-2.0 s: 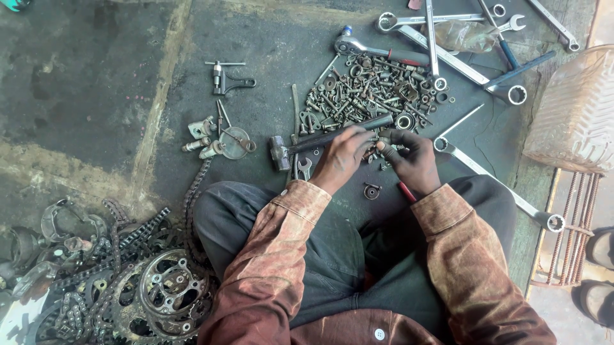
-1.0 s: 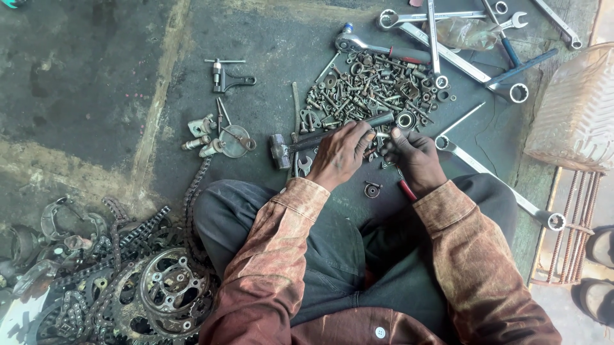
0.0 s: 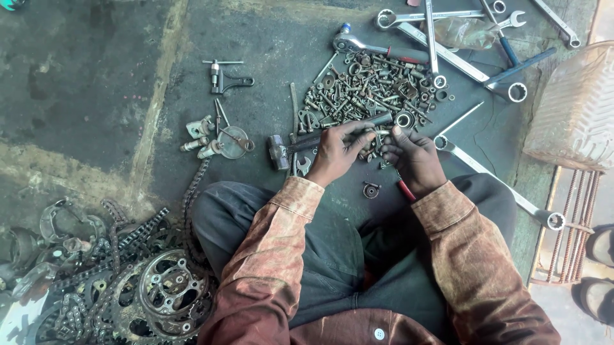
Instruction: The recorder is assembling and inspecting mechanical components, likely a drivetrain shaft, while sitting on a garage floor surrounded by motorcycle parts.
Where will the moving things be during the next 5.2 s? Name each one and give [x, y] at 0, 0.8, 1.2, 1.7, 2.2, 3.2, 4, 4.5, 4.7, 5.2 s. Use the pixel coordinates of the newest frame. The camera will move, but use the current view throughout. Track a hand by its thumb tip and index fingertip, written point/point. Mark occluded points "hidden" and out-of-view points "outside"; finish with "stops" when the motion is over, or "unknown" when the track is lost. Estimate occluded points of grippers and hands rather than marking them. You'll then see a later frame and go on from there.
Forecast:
left hand: [373, 137]/[374, 126] [371, 132]/[372, 131] [371, 131]/[368, 125] [362, 126]/[368, 128] [364, 127]/[370, 130] stops
right hand: [397, 131]/[390, 133] [391, 135]/[385, 141] [387, 137]/[383, 138] [383, 141]/[387, 126] [384, 140]/[387, 128] [386, 139]/[387, 130] [384, 141]/[385, 131] [385, 139]/[384, 134] [384, 140]/[385, 132] [377, 151]/[379, 142]

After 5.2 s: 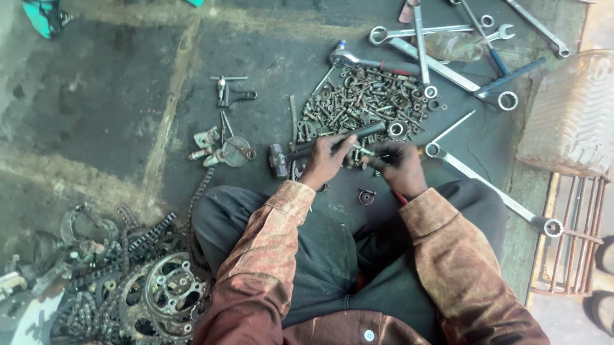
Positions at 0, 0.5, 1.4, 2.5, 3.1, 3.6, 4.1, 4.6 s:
left hand: [355, 140]/[359, 143] [352, 140]/[352, 154] [357, 139]/[356, 150] [355, 138]/[357, 144] [355, 138]/[354, 147] [353, 138]/[352, 154] [351, 137]/[348, 157] [349, 137]/[341, 161]
right hand: [366, 159]/[368, 151] [370, 152]/[372, 146] [379, 147]/[375, 145] [379, 145]/[371, 153] [371, 153]/[371, 143] [367, 160]/[367, 148] [367, 157]/[372, 142] [371, 157]/[368, 148]

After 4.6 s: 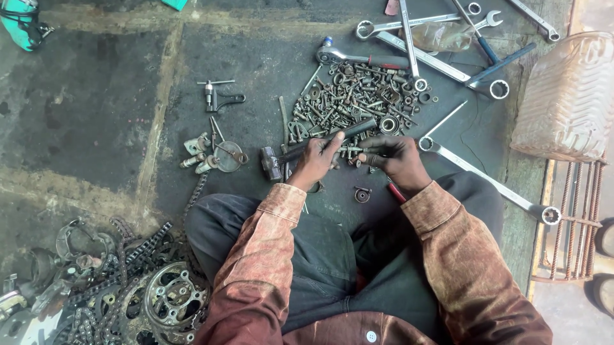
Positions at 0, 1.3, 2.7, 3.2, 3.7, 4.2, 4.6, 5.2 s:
short threaded metal shaft with fittings: [351, 149] [350, 152] [476, 97] [412, 110] [339, 161] [342, 171] [357, 153] [336, 160]
left hand: [340, 135]/[334, 160] [344, 136]/[335, 161] [383, 103]/[384, 103] [350, 129]/[350, 117] [325, 170]/[318, 163] [329, 180]/[317, 157] [311, 168]/[310, 163] [320, 169]/[316, 158]
right hand: [363, 154]/[360, 145] [360, 158]/[361, 151] [488, 103]/[474, 100] [428, 119]/[420, 109] [354, 167]/[351, 155] [356, 159]/[349, 159] [368, 153]/[358, 147] [361, 161]/[355, 154]

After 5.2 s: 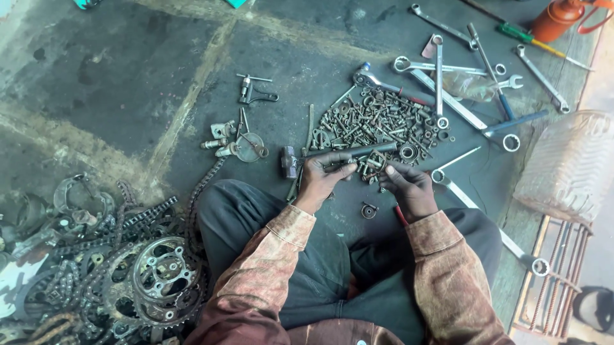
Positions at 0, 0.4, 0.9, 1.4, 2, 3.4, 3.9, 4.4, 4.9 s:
short threaded metal shaft with fittings: [369, 164] [369, 167] [368, 168] [365, 172] [362, 173] [365, 172] [364, 178] [356, 179] [355, 177]
left hand: [354, 168]/[352, 157] [357, 171]/[358, 158] [358, 172]/[362, 163] [359, 177]/[362, 165] [358, 178]/[363, 166] [358, 175]/[362, 167] [363, 180]/[366, 176] [345, 165]/[342, 191] [344, 162]/[341, 186]
right hand: [392, 170]/[387, 163] [385, 174]/[383, 165] [384, 173]/[383, 164] [384, 172]/[381, 172] [392, 166]/[384, 187] [386, 168]/[388, 171] [387, 168]/[388, 185] [370, 176]/[373, 182] [367, 180]/[371, 172]

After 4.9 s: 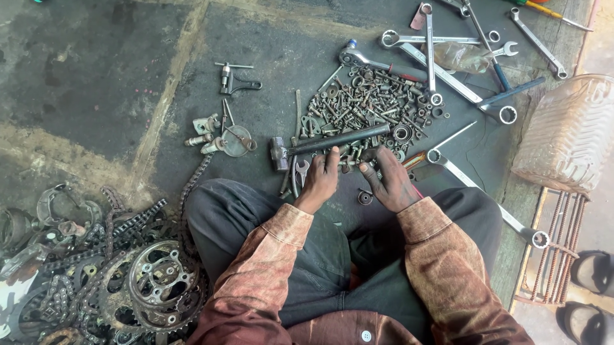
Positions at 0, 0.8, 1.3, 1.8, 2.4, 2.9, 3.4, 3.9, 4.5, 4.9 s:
left hand: [336, 148]/[335, 174] [338, 151]/[338, 175] [337, 152]/[336, 177] [337, 150]/[338, 174] [340, 150]/[336, 176] [347, 155]/[345, 173] [344, 152]/[347, 163] [337, 146]/[341, 163] stops
right hand: [361, 167]/[365, 158] [363, 165]/[368, 169] [362, 166]/[368, 168] [361, 167]/[364, 161] [363, 163]/[365, 164] [366, 161]/[367, 173] [365, 162]/[362, 172] [361, 166]/[364, 167] [361, 165]/[366, 166] [361, 165]/[364, 162]

